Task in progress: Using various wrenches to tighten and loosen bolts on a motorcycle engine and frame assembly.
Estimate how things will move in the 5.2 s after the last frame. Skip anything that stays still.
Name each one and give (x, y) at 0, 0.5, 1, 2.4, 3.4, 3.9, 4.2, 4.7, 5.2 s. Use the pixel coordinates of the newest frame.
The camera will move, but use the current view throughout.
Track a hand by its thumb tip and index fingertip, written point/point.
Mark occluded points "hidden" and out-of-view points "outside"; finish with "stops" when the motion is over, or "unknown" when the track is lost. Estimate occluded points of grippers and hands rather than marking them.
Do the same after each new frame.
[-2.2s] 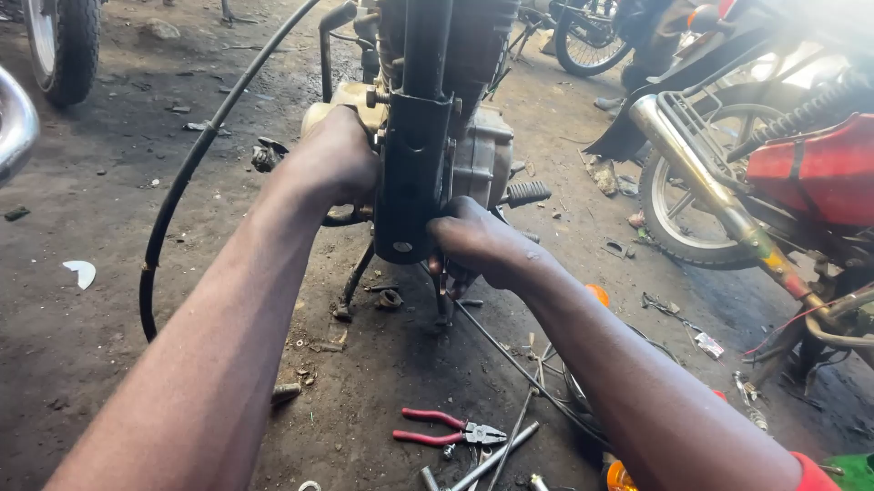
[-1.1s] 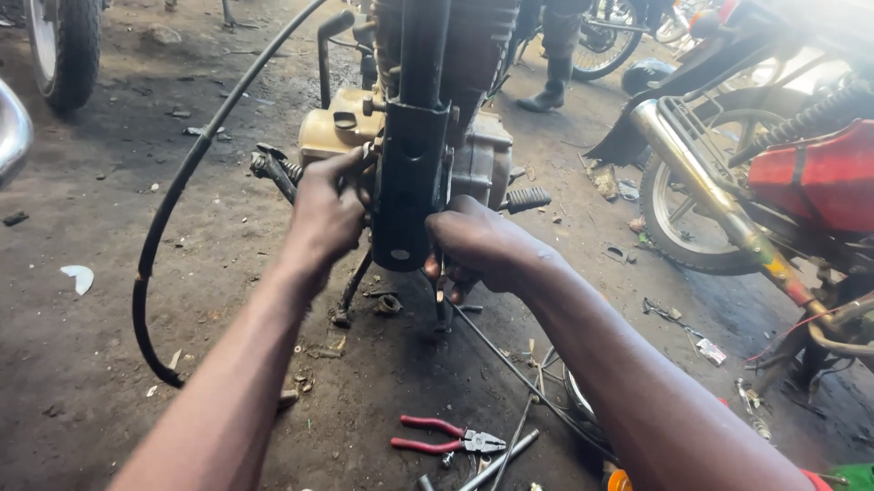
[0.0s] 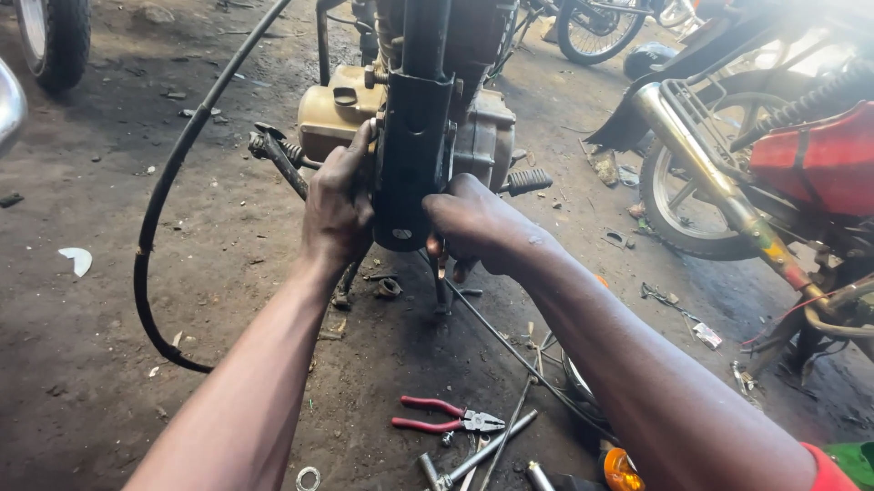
offset ring wrench: hidden (330, 214) (305, 170) hidden (324, 198) (323, 199) (323, 199) (322, 200) (323, 208)
left hand: (358, 169)/(365, 120) (350, 156)/(367, 120) (351, 168)/(379, 127) (334, 154)/(341, 109) (376, 141)/(388, 132) (364, 161)/(379, 116) (360, 181)/(365, 130) (324, 165)/(338, 109) (371, 159)/(370, 131)

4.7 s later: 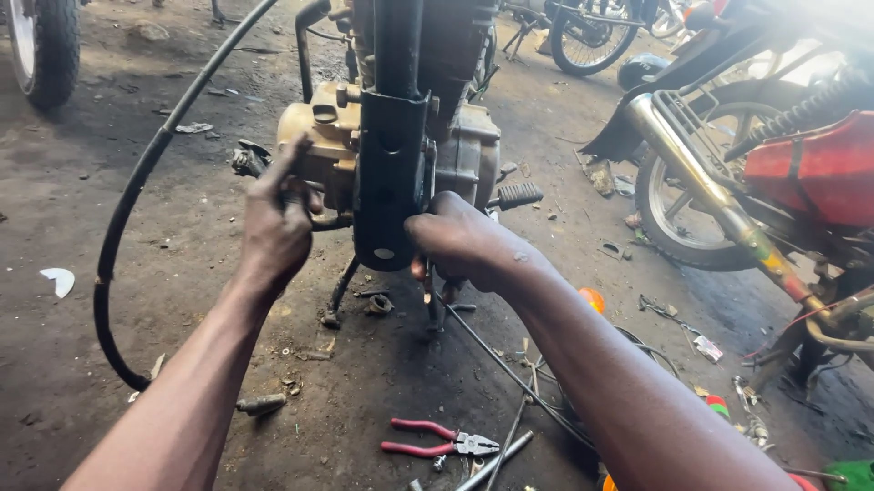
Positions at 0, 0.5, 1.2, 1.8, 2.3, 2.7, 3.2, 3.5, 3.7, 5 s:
offset ring wrench: (295, 218) (296, 227) (303, 236) (296, 231) (291, 228) (286, 217) (285, 225) (284, 217) stops
straight steel spanner: (430, 221) (430, 221) (430, 219) (430, 218) (425, 220) (425, 224) (417, 214) (413, 212) (415, 219) (415, 220)
left hand: (297, 182)/(311, 125) (345, 176)/(346, 146) (351, 183)/(370, 165) (338, 176)/(346, 135) (335, 176)/(357, 144) (331, 156)/(351, 146) (319, 193)/(356, 184) (346, 186)/(351, 145) (320, 181)/(346, 138) (335, 169)/(344, 190)
right hand: (418, 238)/(419, 254) (412, 238)/(413, 258) (414, 238)/(413, 258) (414, 237)/(416, 257) (413, 239)/(414, 256) (408, 238)/(415, 250) (399, 254)/(406, 250) (394, 261)/(385, 264) (392, 261)/(377, 268) (393, 259)/(386, 265)

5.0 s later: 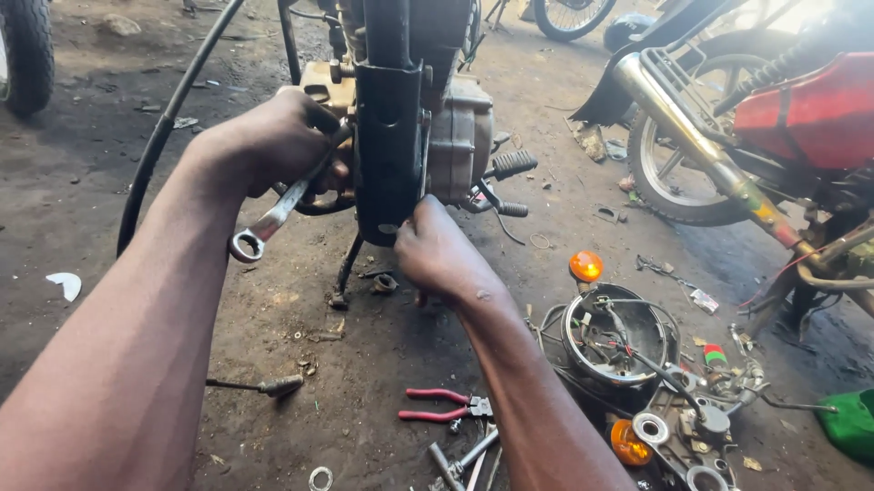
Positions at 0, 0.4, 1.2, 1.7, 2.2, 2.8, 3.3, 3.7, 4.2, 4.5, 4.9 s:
offset ring wrench: (296, 191) (296, 181) (305, 206) (309, 219) (287, 187) (304, 199) (310, 208) (314, 214) (310, 184) (305, 201) (313, 223)
left hand: (343, 145)/(354, 164) (328, 144)/(355, 132) (338, 164)/(343, 110) (335, 158)/(355, 117) (333, 135)/(341, 126) (353, 137)/(369, 142) (337, 175)/(336, 106) (332, 158)/(346, 115) (338, 139)/(343, 135) (350, 133)/(357, 124) (331, 138)/(347, 108)

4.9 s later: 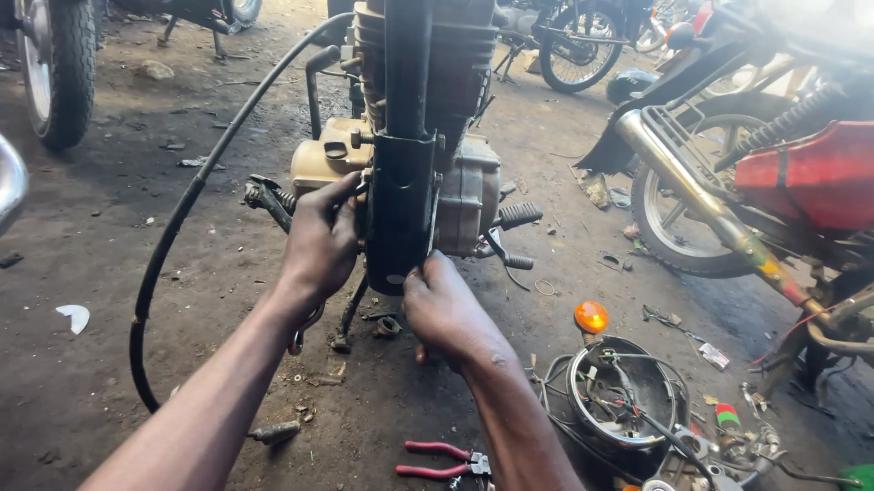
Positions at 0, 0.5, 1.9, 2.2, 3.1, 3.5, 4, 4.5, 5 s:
offset ring wrench: (326, 277) hidden (319, 249) (331, 270) (321, 271) (318, 263) (307, 212) (322, 245) (327, 277)
left hand: (350, 198)/(366, 170) (345, 204)/(356, 166) (380, 208)/(379, 195) (361, 201)/(375, 169) (346, 191)/(365, 173) (375, 204)/(387, 190) (383, 195)/(395, 198) (375, 196)/(382, 189) (359, 187)/(377, 165)

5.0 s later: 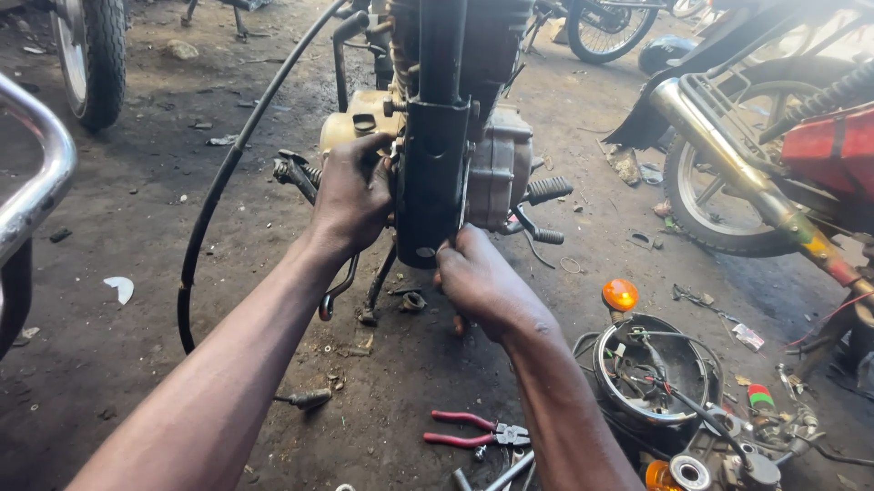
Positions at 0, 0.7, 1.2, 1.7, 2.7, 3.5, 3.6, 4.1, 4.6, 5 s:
offset ring wrench: (356, 248) (356, 232) (356, 221) (350, 205) (350, 226) hidden hidden hidden (338, 218) (347, 211)
left hand: (387, 156)/(405, 134) (383, 162)/(396, 132) (387, 165)/(397, 173) (396, 152)/(404, 166) (392, 177)/(406, 152) (366, 210)/(374, 141) (372, 209)/(380, 139) (376, 195)/(389, 142) (381, 169)/(404, 151) (392, 169)/(398, 152)

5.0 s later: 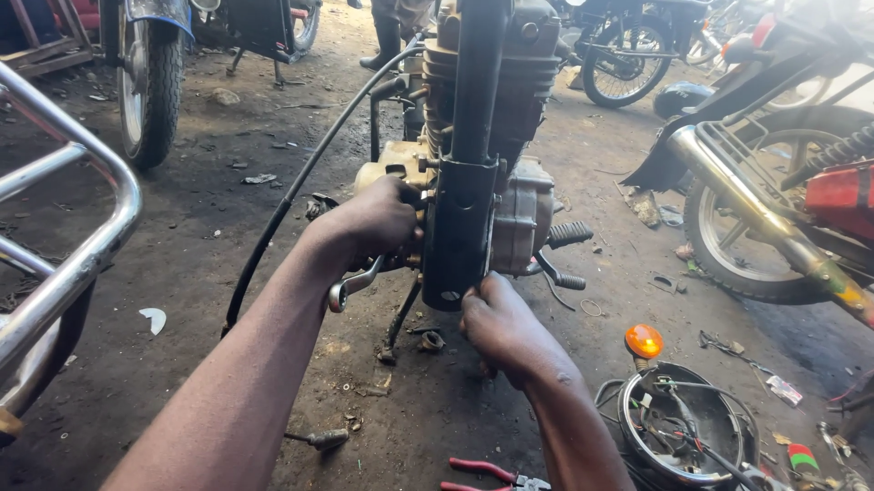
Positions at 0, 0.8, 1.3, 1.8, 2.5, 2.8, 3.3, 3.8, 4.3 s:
offset ring wrench: (380, 255) (380, 265) (406, 225) (404, 242) (410, 248) (406, 247) (404, 277) (393, 269) (373, 274)
left hand: (424, 218)/(428, 201) (446, 237)/(429, 229) (419, 258)/(408, 255) (407, 248)/(417, 250) (408, 256)/(407, 248) (406, 256)/(402, 250) (416, 225)/(425, 177) (397, 227)/(418, 179) (424, 224)/(442, 199)
right hand: (475, 300)/(462, 312) (475, 289)/(464, 302) (479, 293)/(467, 308) (475, 286)/(458, 299) (482, 286)/(464, 296) (483, 285)/(464, 297) (474, 285)/(461, 298) (478, 287)/(468, 300) (472, 282)/(462, 294)

